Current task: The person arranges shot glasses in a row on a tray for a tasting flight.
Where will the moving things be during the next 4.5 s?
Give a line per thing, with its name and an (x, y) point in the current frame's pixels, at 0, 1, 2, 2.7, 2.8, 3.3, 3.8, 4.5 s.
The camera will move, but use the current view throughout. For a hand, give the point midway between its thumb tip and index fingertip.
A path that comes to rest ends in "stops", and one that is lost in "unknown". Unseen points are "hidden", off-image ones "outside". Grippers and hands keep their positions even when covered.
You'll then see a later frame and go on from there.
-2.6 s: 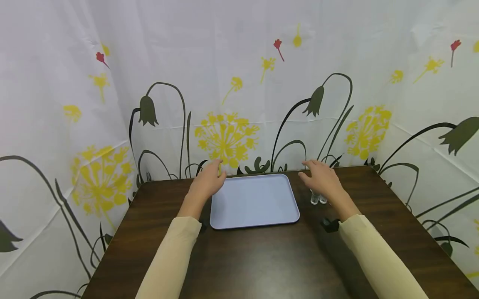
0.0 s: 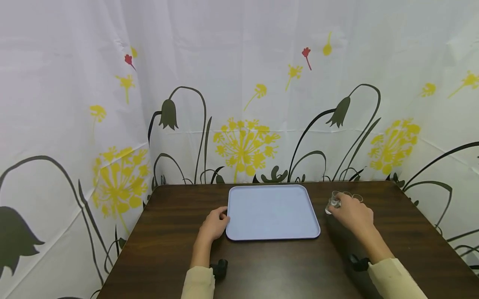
clear shot glass: (332, 207) (294, 199) (259, 203) (248, 205) (247, 205) stops
right hand: (322, 203) (283, 195) (247, 201) (236, 203) (235, 203) (234, 204) (252, 202) (297, 202)

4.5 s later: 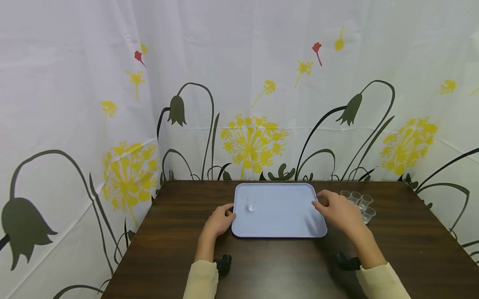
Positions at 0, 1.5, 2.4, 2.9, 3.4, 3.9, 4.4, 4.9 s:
clear shot glass: (368, 215) (368, 215) (368, 214) (371, 212) (359, 198) (332, 191) (307, 192) (292, 193)
right hand: (304, 201) (353, 207) (356, 210) (359, 207) (346, 197) (320, 190) (295, 190) (280, 190)

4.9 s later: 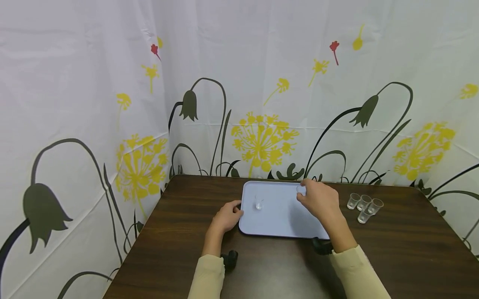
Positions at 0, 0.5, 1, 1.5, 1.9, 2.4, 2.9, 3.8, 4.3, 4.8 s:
clear shot glass: (302, 193) (289, 194) (278, 198) (274, 201) (271, 203) stops
right hand: (290, 189) (277, 190) (268, 195) (264, 197) (261, 198) (259, 198) (259, 198) (265, 196) (298, 197) (341, 199)

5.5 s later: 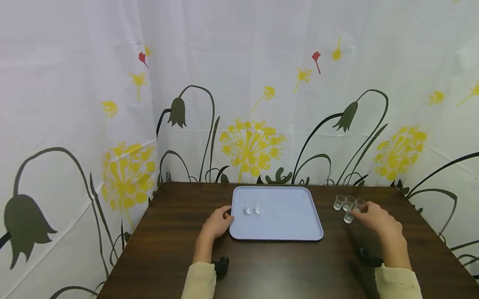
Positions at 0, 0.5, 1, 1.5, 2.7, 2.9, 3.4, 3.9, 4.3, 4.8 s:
clear shot glass: (350, 215) (350, 215) (349, 214) (353, 214) (318, 201) (310, 199) (292, 200) (280, 203) (276, 204) (272, 205)
right hand: (346, 210) (343, 211) (339, 212) (342, 211) (306, 201) (299, 199) (282, 200) (270, 204) (266, 204) (263, 207)

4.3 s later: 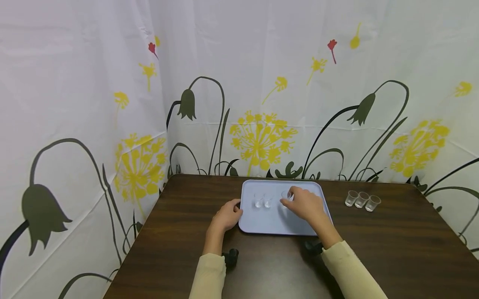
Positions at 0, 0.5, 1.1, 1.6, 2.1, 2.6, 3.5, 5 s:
right hand: (276, 199) (272, 202) (269, 200) (268, 199) (279, 200) (301, 195) (338, 189) (339, 195)

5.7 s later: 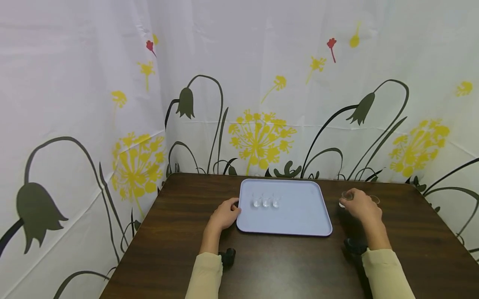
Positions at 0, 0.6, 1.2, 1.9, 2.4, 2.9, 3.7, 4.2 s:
clear shot glass: (345, 199) (340, 196) (331, 195) (308, 197) (295, 198) (289, 200) stops
right hand: (333, 196) (329, 194) (318, 194) (295, 197) (282, 197) (277, 199) (275, 197) (285, 197)

